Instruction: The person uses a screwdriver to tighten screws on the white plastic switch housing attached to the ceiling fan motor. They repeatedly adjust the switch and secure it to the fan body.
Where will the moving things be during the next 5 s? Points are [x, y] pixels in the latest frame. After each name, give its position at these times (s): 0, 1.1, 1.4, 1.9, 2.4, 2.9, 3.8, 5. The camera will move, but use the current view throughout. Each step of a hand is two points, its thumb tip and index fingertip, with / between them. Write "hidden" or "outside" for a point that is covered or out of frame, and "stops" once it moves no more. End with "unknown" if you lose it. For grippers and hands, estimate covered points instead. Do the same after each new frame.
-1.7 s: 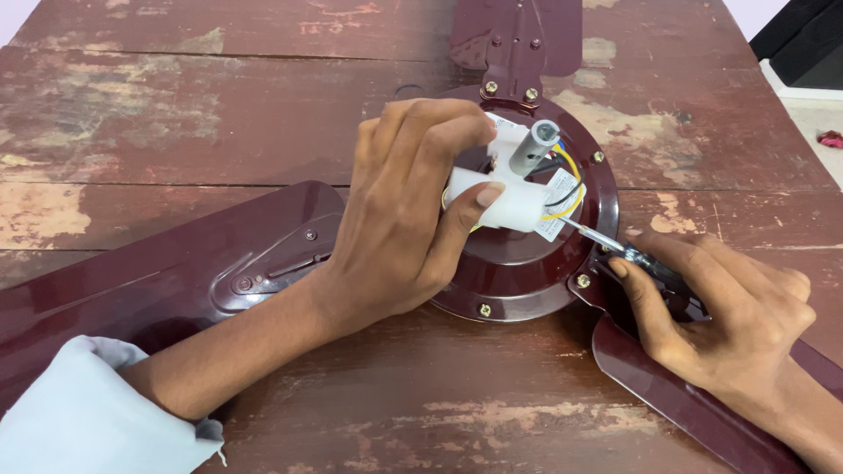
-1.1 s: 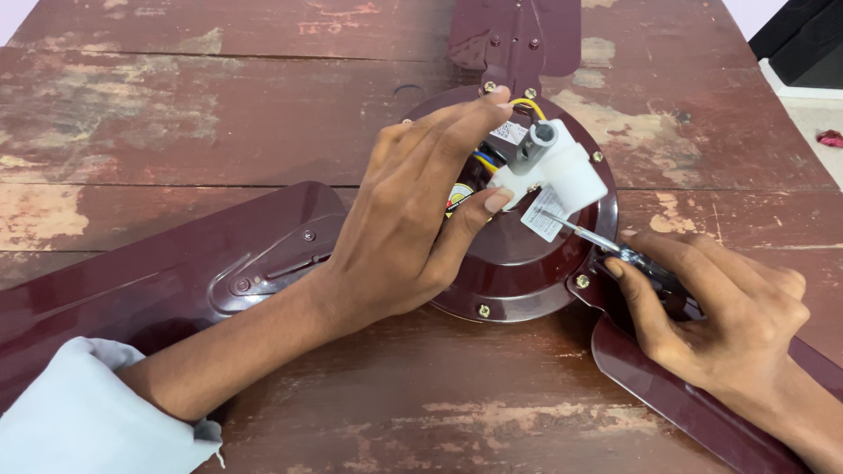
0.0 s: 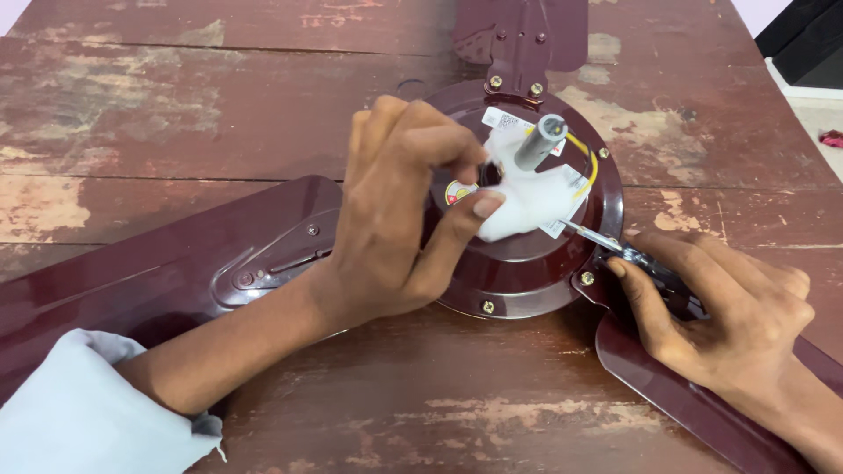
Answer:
screwdriver with clear dark handle: [635, 255] [633, 260] [634, 261] [634, 261] [635, 261] [641, 247] [634, 254] [631, 237]
white plastic switch housing with capacitor: [526, 192] [529, 198] [522, 192] [537, 191] [548, 173] [549, 153] [538, 145] [520, 135]
left hand: [489, 191]/[471, 160] [529, 248]/[509, 145] [504, 234]/[490, 169] [506, 256]/[510, 196] [466, 254]/[549, 207] [484, 217]/[508, 173] [484, 197]/[495, 158] [508, 213]/[512, 200]
right hand: [621, 256]/[638, 237] [624, 265]/[644, 247] [622, 265]/[642, 247] [622, 264]/[642, 242] [621, 260]/[640, 241] [635, 254]/[658, 229] [624, 258]/[651, 235] [620, 255]/[650, 217]

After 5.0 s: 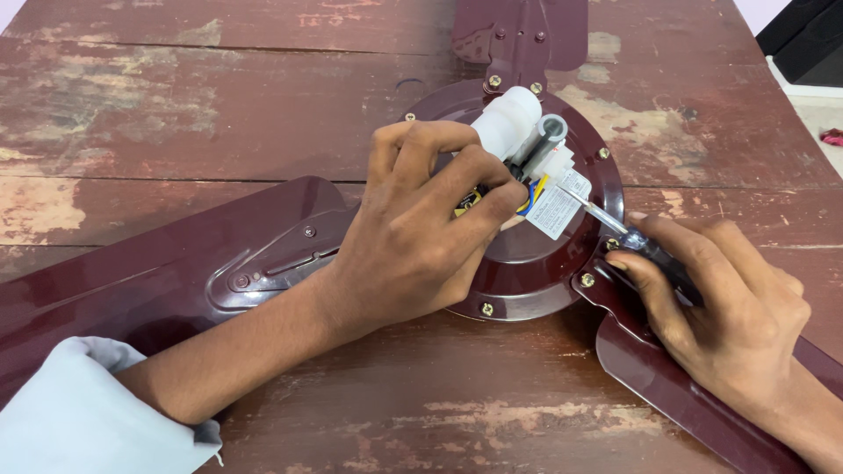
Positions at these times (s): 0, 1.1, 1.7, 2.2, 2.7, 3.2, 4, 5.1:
left hand: [509, 216]/[513, 203] [501, 218]/[520, 204] [497, 210]/[526, 193] [488, 213]/[520, 196] stops
right hand: [621, 258]/[651, 220] [629, 253]/[646, 218] [621, 268]/[647, 215] [646, 270]/[644, 228] [644, 261]/[651, 216] [664, 264]/[659, 220] [637, 262]/[646, 231] [634, 260]/[648, 228]

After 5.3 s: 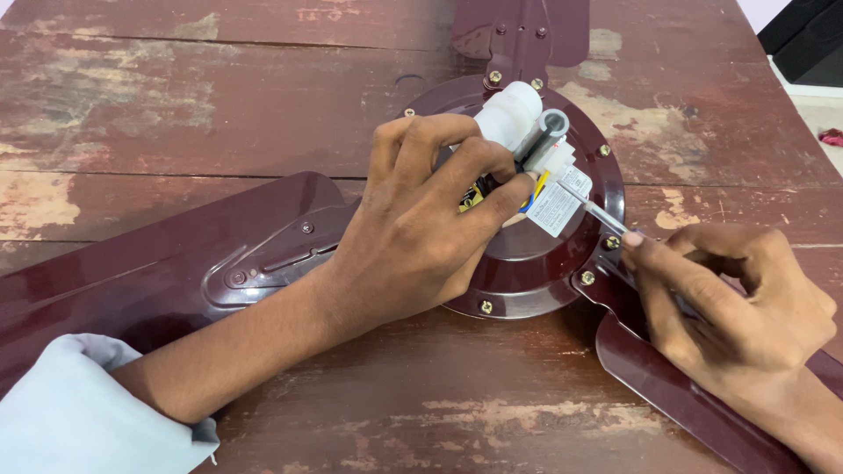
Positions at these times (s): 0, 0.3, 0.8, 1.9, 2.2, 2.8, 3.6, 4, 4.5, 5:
screwdriver with clear dark handle: [631, 241] [637, 240] [640, 243] [635, 239] [635, 238] [632, 243] [621, 253] [608, 256] [594, 258] [603, 256]
left hand: [493, 208]/[521, 191] [495, 209]/[524, 192] [497, 208]/[518, 195] [514, 217]/[525, 189] [514, 218]/[528, 189] [486, 209]/[527, 191] [508, 216]/[510, 188] [512, 205]/[511, 180] [505, 200]/[504, 173] [508, 203]/[498, 182]
right hand: [643, 270]/[645, 240] [648, 255]/[654, 220] [634, 275]/[661, 220] [635, 264]/[649, 226] [646, 250]/[652, 218] [640, 257]/[649, 225] [634, 269]/[642, 245] [624, 266]/[626, 237] [617, 275]/[604, 247] [613, 275]/[617, 239]

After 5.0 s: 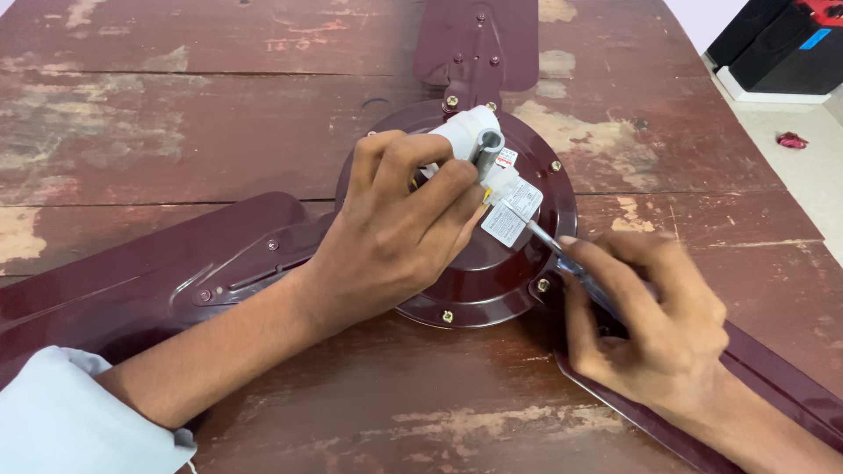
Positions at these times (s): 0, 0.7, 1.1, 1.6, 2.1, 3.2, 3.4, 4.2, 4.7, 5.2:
screwdriver with clear dark handle: [568, 259] [570, 252] [573, 258] [580, 259] [583, 259] [593, 248] [597, 240] [586, 264] [588, 253] [585, 262]
white plastic switch housing with capacitor: [473, 147] [474, 146] [479, 148] [481, 147] [479, 154] [481, 149] [482, 150] [487, 150] [479, 156] [484, 166]
left hand: [475, 212]/[465, 192] [479, 211]/[467, 191] [477, 216]/[471, 192] [482, 214]/[476, 194] [490, 219]/[485, 194] [473, 214]/[479, 195] [473, 217]/[482, 196] [475, 220]/[476, 194] [475, 228]/[486, 192] [469, 239]/[490, 200]
right hand: [579, 278]/[579, 243] [579, 256]/[585, 230] [580, 272]/[591, 248] [588, 277]/[592, 253] [583, 281]/[595, 244] [607, 268]/[603, 256] [627, 245]/[627, 224] [595, 283]/[606, 274] [590, 267]/[599, 253] [617, 279]/[607, 233]

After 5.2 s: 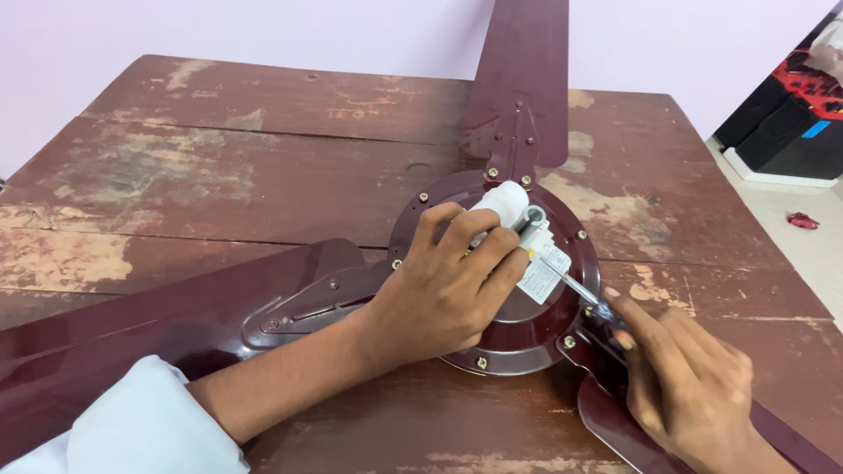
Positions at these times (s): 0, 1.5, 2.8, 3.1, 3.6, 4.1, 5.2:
left hand: [495, 282]/[517, 249] [506, 277]/[516, 251] [505, 272]/[514, 252] [509, 276]/[512, 253] [512, 277]/[511, 253] [506, 274]/[511, 252] [504, 271]/[513, 249]
right hand: [629, 328]/[620, 284] [588, 328]/[603, 306] [603, 337]/[611, 313] [592, 332]/[602, 304] [597, 327]/[601, 301] [602, 321]/[607, 301] [596, 323]/[601, 294]

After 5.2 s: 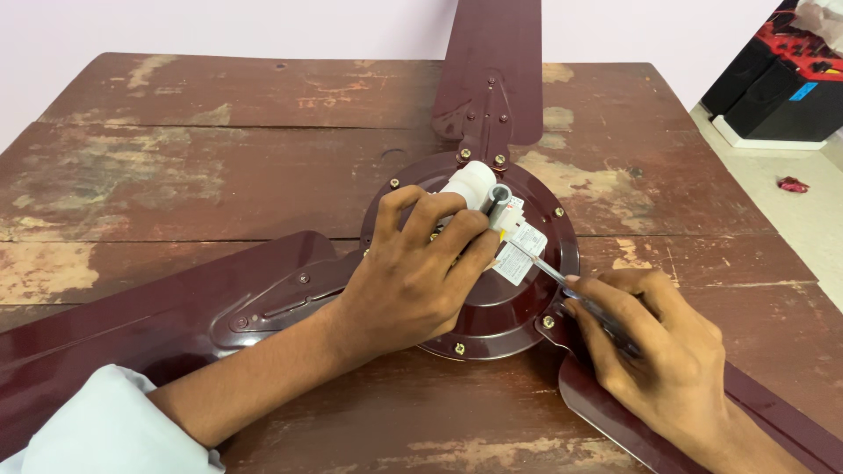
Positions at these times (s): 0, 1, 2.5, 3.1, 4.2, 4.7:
right hand: [578, 307]/[582, 277] [577, 309]/[570, 280] [592, 310]/[566, 270] [590, 303]/[586, 257] [590, 304]/[580, 272] [599, 307]/[573, 277]

